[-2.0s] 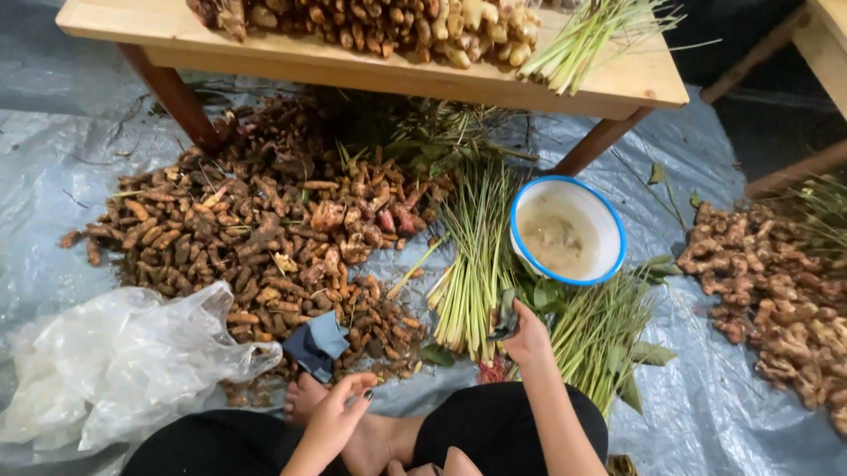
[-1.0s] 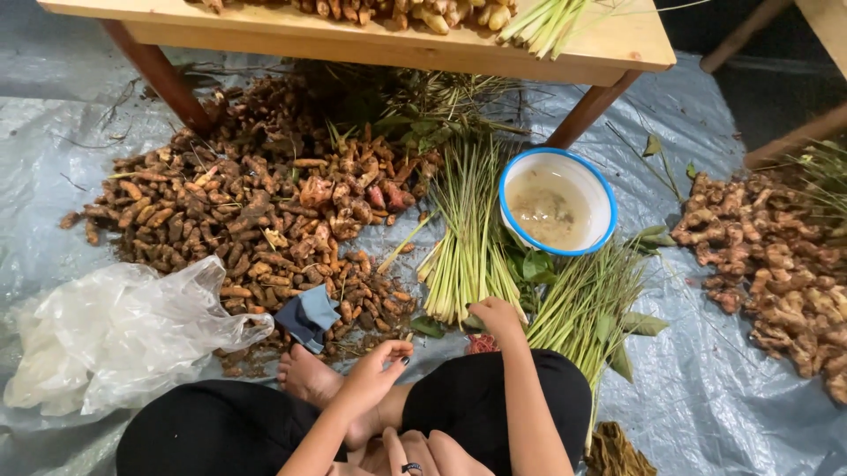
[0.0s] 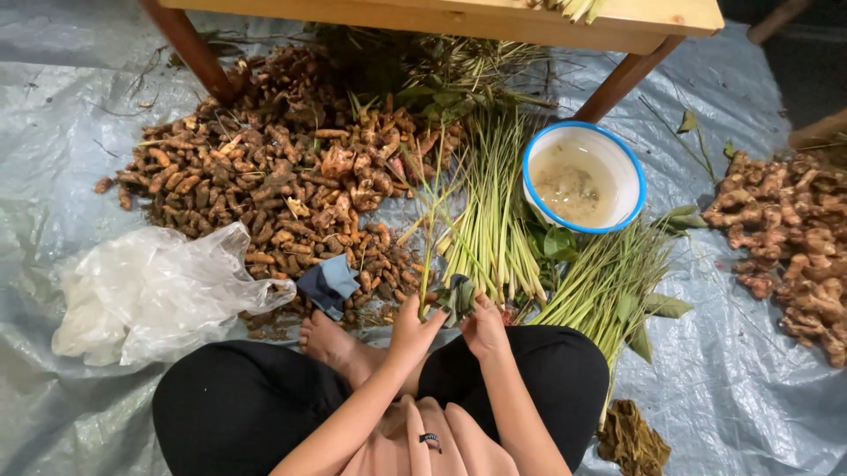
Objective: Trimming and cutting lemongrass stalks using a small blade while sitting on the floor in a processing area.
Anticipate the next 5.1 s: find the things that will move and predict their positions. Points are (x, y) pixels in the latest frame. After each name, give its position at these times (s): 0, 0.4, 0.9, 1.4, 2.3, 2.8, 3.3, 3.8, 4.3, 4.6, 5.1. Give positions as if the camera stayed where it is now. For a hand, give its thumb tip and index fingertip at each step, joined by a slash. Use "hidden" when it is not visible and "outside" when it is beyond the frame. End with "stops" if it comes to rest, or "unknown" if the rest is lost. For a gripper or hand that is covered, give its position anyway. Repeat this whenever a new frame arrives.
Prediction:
small grey-green cloth: (457, 297) (450, 300) (453, 292) (459, 298) (485, 288) (501, 288) (432, 307) (465, 288) (422, 317) (409, 335) (387, 348)
thin yellowish lemongrass stalk: (429, 238) (430, 240) (473, 263) (476, 266) (468, 301) (415, 318) (436, 266) (465, 285) (440, 265) (406, 252) (342, 254)
left hand: (445, 313)/(436, 300) (441, 317)/(432, 306) (442, 322)/(449, 333) (445, 327)/(445, 336) (387, 370)/(399, 379) (335, 381)/(343, 390) (403, 328)/(411, 335) (419, 349)/(427, 354) (412, 347)/(410, 345) (384, 326)/(387, 302) (365, 304)/(376, 303)
right hand: (467, 292)/(473, 293) (468, 294)/(462, 296) (487, 283)/(456, 287) (466, 297)/(458, 295) (492, 283)/(484, 279) (516, 280)/(509, 274) (437, 303)/(422, 297) (469, 288)/(460, 285) (424, 324)/(412, 320) (407, 343)/(395, 325) (391, 357)/(377, 348)

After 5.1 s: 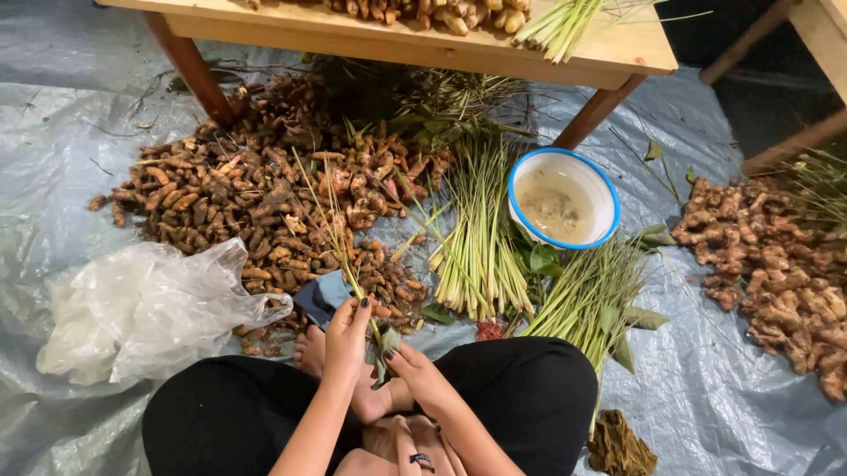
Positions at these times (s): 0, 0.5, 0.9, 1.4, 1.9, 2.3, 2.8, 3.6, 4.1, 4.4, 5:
small grey-green cloth: (386, 348) (387, 342) (391, 336) (407, 327) (411, 312) (431, 304) (453, 276) (388, 330) (398, 332) (394, 327) (401, 333)
thin yellowish lemongrass stalk: (343, 258) (344, 255) (342, 249) (330, 237) (433, 269) (444, 282) (437, 295) (408, 281) (391, 272) (376, 263) (366, 251)
left hand: (366, 305)/(375, 304) (357, 298)/(373, 289) (373, 322)/(378, 306) (361, 309)/(367, 306) (396, 334)/(399, 339) (394, 353)/(394, 363) (365, 373)/(367, 387) (371, 354)/(364, 339) (387, 322)/(386, 317) (385, 284)/(395, 290) (374, 267)/(386, 268)
right hand: (390, 356)/(377, 348) (393, 352)/(386, 356) (392, 345)/(386, 340) (414, 320)/(417, 320) (439, 304)/(409, 296) (434, 301)/(425, 303) (464, 265)/(455, 271) (403, 328)/(383, 329) (396, 333)/(389, 326) (391, 334)/(382, 330) (401, 346)/(393, 347)

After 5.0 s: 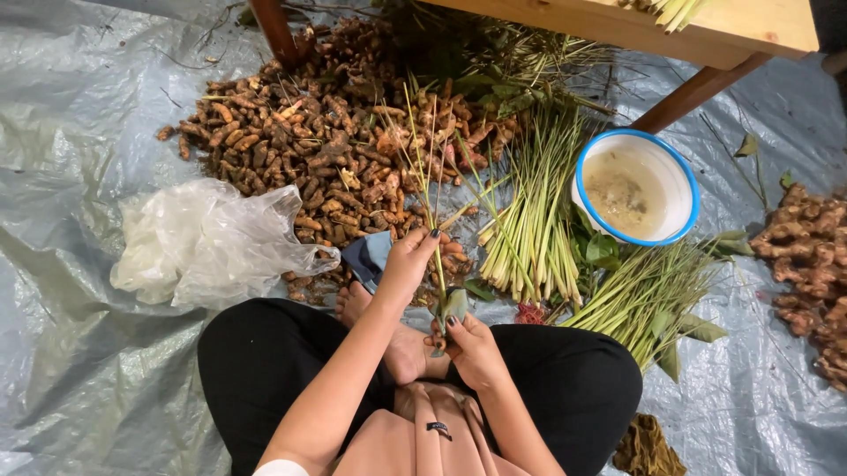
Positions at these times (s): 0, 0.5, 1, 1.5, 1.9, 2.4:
small grey-green cloth: (453, 308) (464, 298) (486, 293) (484, 278) (505, 272) (535, 258)
thin yellowish lemongrass stalk: (429, 218) (445, 201) (475, 202) (513, 254) (515, 269) (504, 277)
left hand: (436, 237)/(448, 239) (458, 280)/(472, 275) (455, 272)/(462, 280) (463, 305)/(451, 318) (452, 322)/(445, 336) (409, 338)/(412, 349)
right hand: (451, 321)/(443, 321) (471, 302)/(462, 311) (496, 298)/(493, 287) (479, 286)/(468, 281) (516, 269)/(507, 272) (552, 249)/(543, 249)

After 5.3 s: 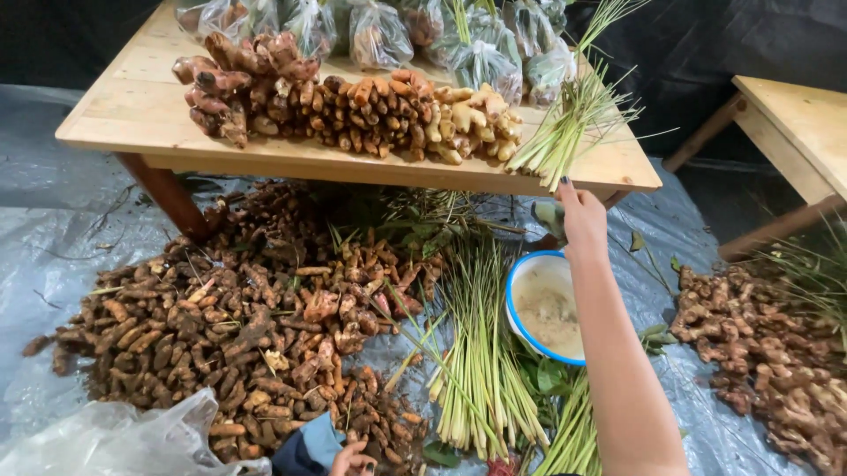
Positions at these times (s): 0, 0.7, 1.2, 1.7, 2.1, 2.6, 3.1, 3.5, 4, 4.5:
small grey-green cloth: (549, 218) (499, 438) (480, 453) outside (448, 434) (465, 419) (459, 425) (455, 434) (460, 430) (484, 403)
long green forked lemongrass stalk: hidden hidden hidden (419, 360) (438, 381) (476, 399) (478, 401) (485, 404) (488, 400) (468, 438)
left hand: (376, 459)/(371, 432) (376, 475)/(378, 451) outside (428, 456)/(437, 453) (416, 469)/(426, 475) outside outside outside outside outside
right hand: (568, 181)/(557, 197) (500, 416)/(504, 411) (480, 426)/(484, 430) outside (462, 417)/(460, 417) (492, 422)/(478, 423) (497, 417)/(485, 426) (468, 429)/(454, 414) (476, 408)/(470, 409) (503, 391)/(496, 387)

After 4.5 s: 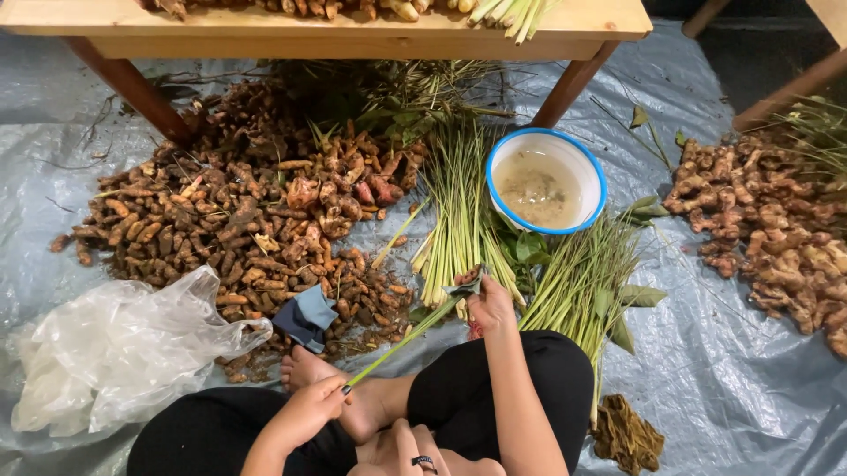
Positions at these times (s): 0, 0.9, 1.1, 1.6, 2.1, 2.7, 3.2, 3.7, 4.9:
small grey-green cloth: (466, 284) (428, 306) (439, 303) (410, 333) (397, 355) (377, 364) (381, 374) (390, 369) (396, 322)
long green forked lemongrass stalk: (446, 308) (461, 261) (473, 260) (456, 256) (423, 239) (345, 232) (333, 234) (346, 214) (421, 257)
left hand: (341, 395)/(349, 405) (410, 332)/(416, 344) (410, 357)/(419, 360) (406, 359)/(416, 363) (360, 351)/(360, 338) (351, 298)/(365, 305) (340, 296)/(356, 301) (370, 332)/(385, 328) (380, 356)/(386, 349)
right hand: (483, 273)/(477, 270) (443, 291)/(431, 284) (463, 276)/(453, 274) (427, 312)/(417, 315) (409, 334)/(399, 335) (381, 356)/(374, 341) (380, 362)/(370, 351) (390, 348)/(379, 350) (427, 320)/(397, 316)

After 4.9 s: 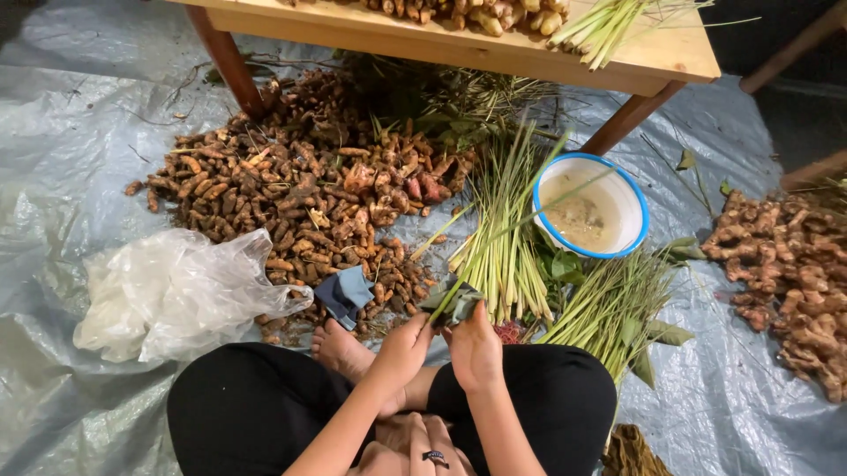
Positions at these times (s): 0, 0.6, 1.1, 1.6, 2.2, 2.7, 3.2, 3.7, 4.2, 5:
small grey-green cloth: (453, 300) (462, 316) (471, 302) (511, 287) (567, 280) (452, 293) (464, 294) (440, 329) (411, 349) (423, 346)
long green forked lemongrass stalk: (484, 245) (501, 277) (490, 285) (489, 302) (408, 279) (487, 271) (494, 255) (478, 230) (364, 226) (339, 215)
left hand: (431, 330)/(436, 325) (430, 350)/(434, 345) (405, 363)/(404, 370) (372, 375)/(379, 386) (327, 366)/(335, 375) (421, 346)/(425, 345) (428, 351)/(442, 349) (401, 350)/(406, 341) (402, 302)/(410, 303) (410, 327)/(419, 320)
right hand: (482, 303)/(453, 295) (473, 310)/(464, 307) (490, 293)/(480, 290) (530, 277)/(523, 271) (591, 285)/(580, 275) (472, 293)/(462, 276) (476, 286)/(458, 292) (444, 328)/(436, 328) (413, 346)/(404, 332) (424, 343)/(417, 342)

